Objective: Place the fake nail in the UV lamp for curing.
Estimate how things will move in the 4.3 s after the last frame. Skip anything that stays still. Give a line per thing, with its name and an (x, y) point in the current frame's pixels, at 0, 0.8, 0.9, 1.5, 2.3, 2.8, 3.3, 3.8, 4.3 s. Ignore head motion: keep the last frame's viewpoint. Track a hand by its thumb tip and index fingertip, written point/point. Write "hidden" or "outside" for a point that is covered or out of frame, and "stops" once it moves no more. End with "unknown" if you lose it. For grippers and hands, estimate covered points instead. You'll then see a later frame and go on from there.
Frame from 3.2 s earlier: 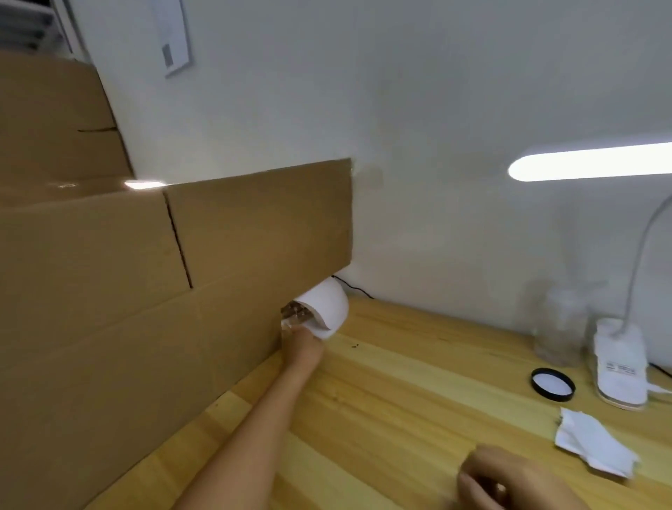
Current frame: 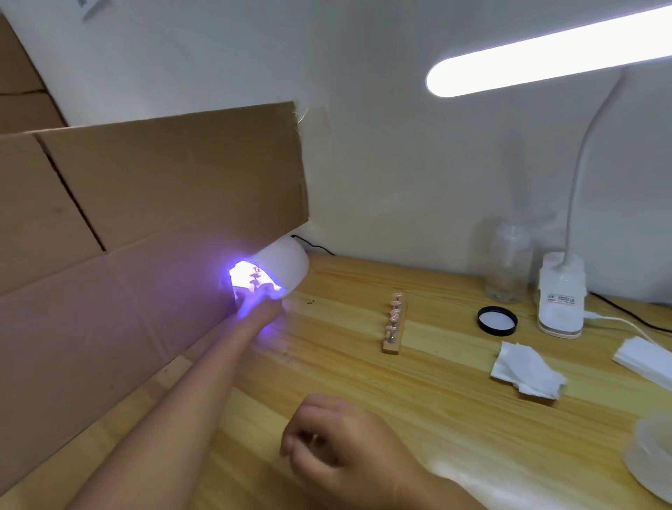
rectangular wooden nail stand: (394, 323) (394, 323) (394, 323) (411, 320) outside (573, 496) outside outside outside
rounded wooden nail stand: (255, 280) (361, 313) (371, 314) (397, 311) (578, 472) (581, 464) stops
pink dotted fake nail on a metal peg: hidden hidden hidden hidden (526, 457) (526, 457) outside outside outside
left hand: (270, 300)/(272, 294) (367, 354)/(371, 335) (386, 362)/(369, 339) (407, 342)/(383, 282) (529, 493)/(586, 380) (517, 501)/(495, 431) outside outside outside
right hand: (282, 433)/(278, 441) (426, 318)/(408, 326) (418, 343)/(402, 364) outside outside outside outside outside (643, 468)/outside

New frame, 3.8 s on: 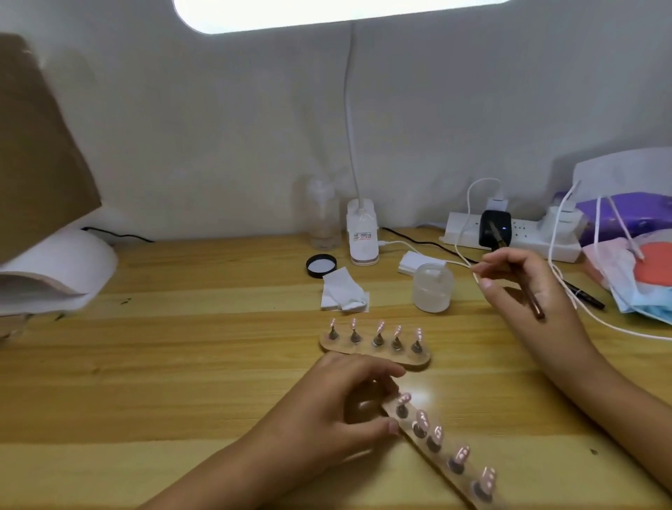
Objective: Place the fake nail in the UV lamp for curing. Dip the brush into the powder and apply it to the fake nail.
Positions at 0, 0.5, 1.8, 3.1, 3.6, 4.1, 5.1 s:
rectangular wooden nail stand: (439, 450) (439, 456) (451, 463) (451, 463) (451, 463) (433, 390) (442, 398)
brown nail brush: (518, 272) (457, 271) (525, 288) (489, 323) (488, 360) (487, 397) (474, 323)
small frosted jar: (433, 288) (433, 288) (433, 288) (433, 288) (364, 327) (357, 330) (357, 330)
pink dotted fake nail on a metal peg: (403, 404) (401, 410) (430, 391) (352, 318) (334, 303) (302, 296) (324, 315)
left hand: (400, 428)/(410, 377) (403, 430)/(411, 400) (437, 397)/(433, 395) (355, 322)/(362, 326) (345, 305)/(354, 313) (302, 296)/(313, 294) (323, 310)/(337, 312)
right hand: (482, 282)/(481, 261) (412, 334)/(423, 274) (490, 290)/(484, 273) (463, 339)/(466, 318) unknown

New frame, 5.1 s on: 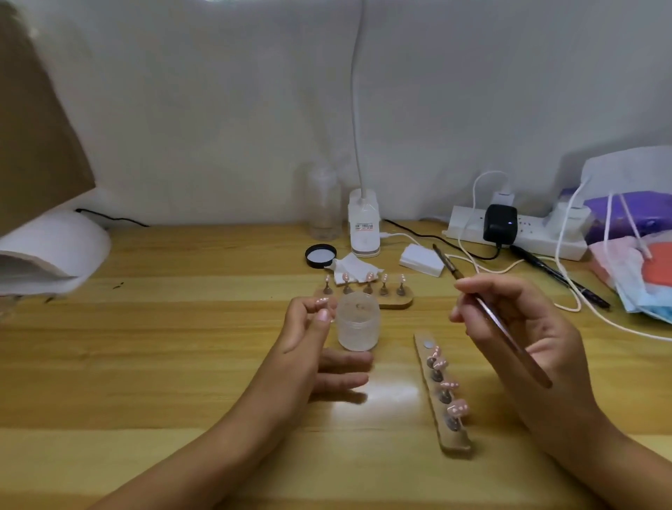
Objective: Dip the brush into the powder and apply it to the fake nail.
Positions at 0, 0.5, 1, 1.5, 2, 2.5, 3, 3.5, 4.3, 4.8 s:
brown nail brush: (491, 314) (471, 316) (444, 318) (449, 317) (449, 317) (465, 310) (475, 307) (480, 302) (459, 290) (463, 289)
small frosted jar: (358, 322) (374, 322) (378, 325) (379, 322) (382, 322) (365, 309) stops
pink dotted fake nail on a metal peg: (323, 305) (331, 307) (338, 310) (337, 310) (341, 311) (320, 302) (320, 300) (323, 304) (373, 340) (374, 342)
left hand: (323, 300)/(336, 303) (334, 310)/(344, 310) (343, 316)/(353, 321) (342, 316)/(354, 317) (346, 316)/(357, 322) (323, 301)/(333, 302) (322, 300)/(334, 300) (324, 301)/(336, 305) (371, 350)/(381, 357) (374, 350)/(385, 352)
right hand: (464, 309)/(458, 285) (464, 314)/(428, 314) (433, 318)/(408, 317) (431, 314)/(411, 310) (430, 312)/(409, 311) (455, 316)/(431, 306) (465, 313)/(441, 302) (465, 300)/(449, 298) (467, 281)/(439, 283) (472, 279)/(443, 282)

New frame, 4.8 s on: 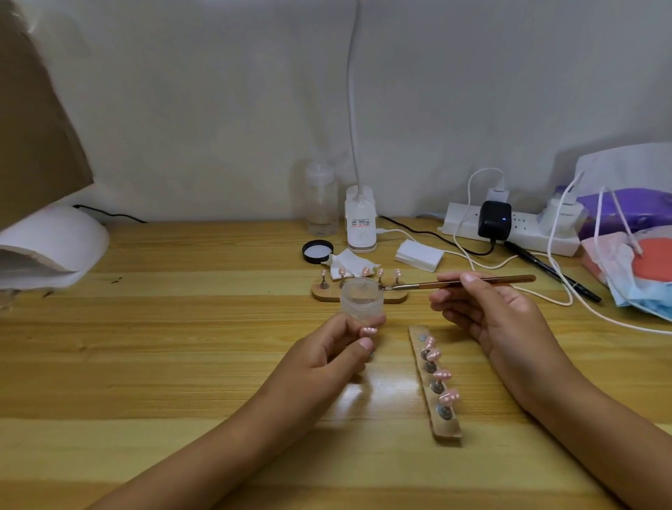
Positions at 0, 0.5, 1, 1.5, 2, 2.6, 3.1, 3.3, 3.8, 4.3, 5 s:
brown nail brush: (457, 283) (460, 281) (458, 288) (460, 289) (466, 283) (514, 259) (511, 297) (510, 296) (494, 306) (482, 315) (479, 325)
pink dotted fake nail on a metal peg: (369, 333) (369, 334) (371, 336) (372, 339) (382, 344) (386, 339) (374, 341) (386, 350) (394, 359) (397, 362) (398, 366)
left hand: (368, 342)/(379, 343) (370, 342)/(381, 344) (373, 343)/(382, 347) (374, 345)/(383, 351) (383, 353)/(392, 354) (387, 354)/(394, 343) (380, 354)/(394, 354) (394, 359)/(405, 360) (396, 368)/(399, 362) (397, 372)/(399, 366) (396, 371)/(400, 370)
right hand: (465, 273)/(437, 276) (467, 272)/(439, 275) (463, 277)/(437, 283) (465, 289)/(437, 283) (473, 280)/(451, 279) (499, 266)/(486, 257) (491, 300)/(486, 294) (490, 303)/(472, 287) (484, 307)/(469, 305) (472, 317)/(459, 318) (467, 326)/(462, 332)

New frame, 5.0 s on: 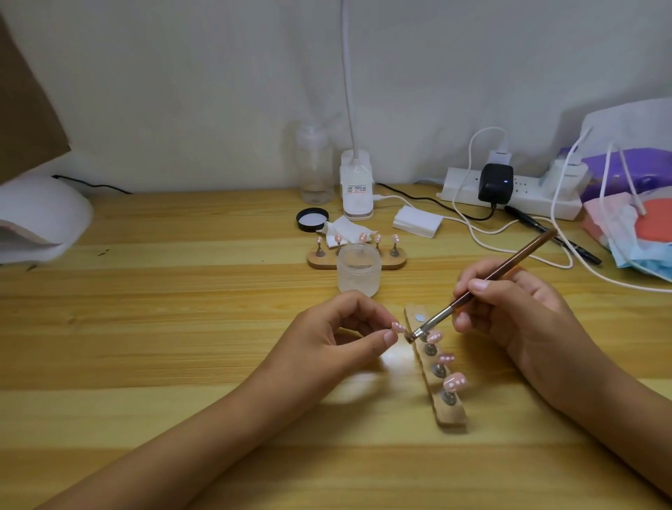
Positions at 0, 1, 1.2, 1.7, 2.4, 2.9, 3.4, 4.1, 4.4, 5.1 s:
brown nail brush: (482, 285) (484, 278) (490, 269) (477, 281) (482, 273) (478, 277) (478, 276) (488, 259) (495, 256) (484, 260)
pink dotted fake nail on a metal peg: (398, 329) (395, 323) (395, 323) (389, 327) (391, 313) (392, 317) (389, 316) (381, 299) (383, 302) (381, 291)
left hand: (395, 334)/(399, 332) (399, 337)/(390, 338) (399, 336)/(393, 333) (396, 335)/(397, 326) (385, 320)/(394, 320) (389, 325)/(393, 324) (391, 326)/(392, 323) (387, 316)/(382, 311) (391, 319)/(381, 315) (383, 305)/(382, 303)
right hand: (469, 287)/(464, 292) (464, 283)/(453, 282) (470, 275)/(463, 263) (477, 274)/(454, 282) (482, 270)/(476, 270) (477, 272)/(471, 276) (478, 274)/(467, 275) (486, 264)/(476, 262) (495, 257)/(481, 249) (485, 264)/(467, 263)

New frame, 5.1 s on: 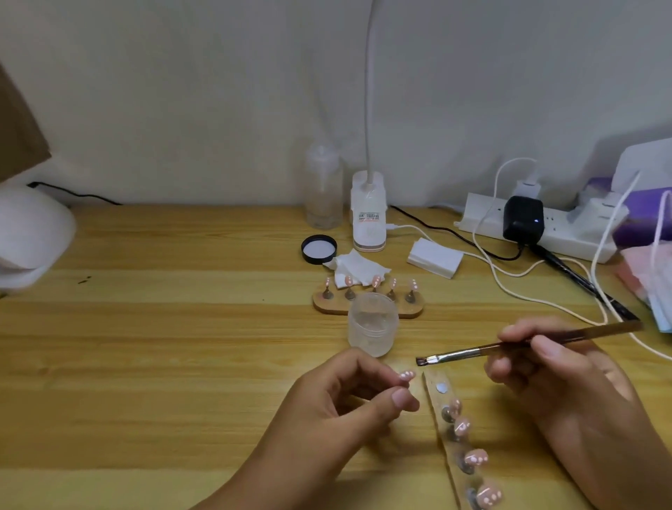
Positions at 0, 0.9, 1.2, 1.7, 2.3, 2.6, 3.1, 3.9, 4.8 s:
brown nail brush: (528, 344) (530, 361) (535, 349) (526, 360) (541, 358) (537, 351) (519, 359) (536, 333) (548, 326)
pink dotted fake nail on a metal peg: (406, 378) (410, 380) (411, 384) (411, 388) (413, 390) (419, 393) (417, 397) (426, 403) (449, 377)
left hand: (410, 401)/(405, 389) (411, 397)/(416, 391) (414, 405)/(413, 397) (417, 409)/(414, 397) (415, 410)/(413, 404) (416, 410)/(419, 403) (416, 412)/(419, 405) (422, 419)/(424, 399) (452, 382)/(445, 377)
right hand: (528, 346)/(509, 347) (532, 363)/(504, 361) (525, 346)/(505, 345) (530, 358)/(501, 361) (529, 363)/(493, 336) (529, 352)/(516, 351) (525, 375)/(494, 353) (534, 334)/(514, 326) (549, 323)/(526, 314)

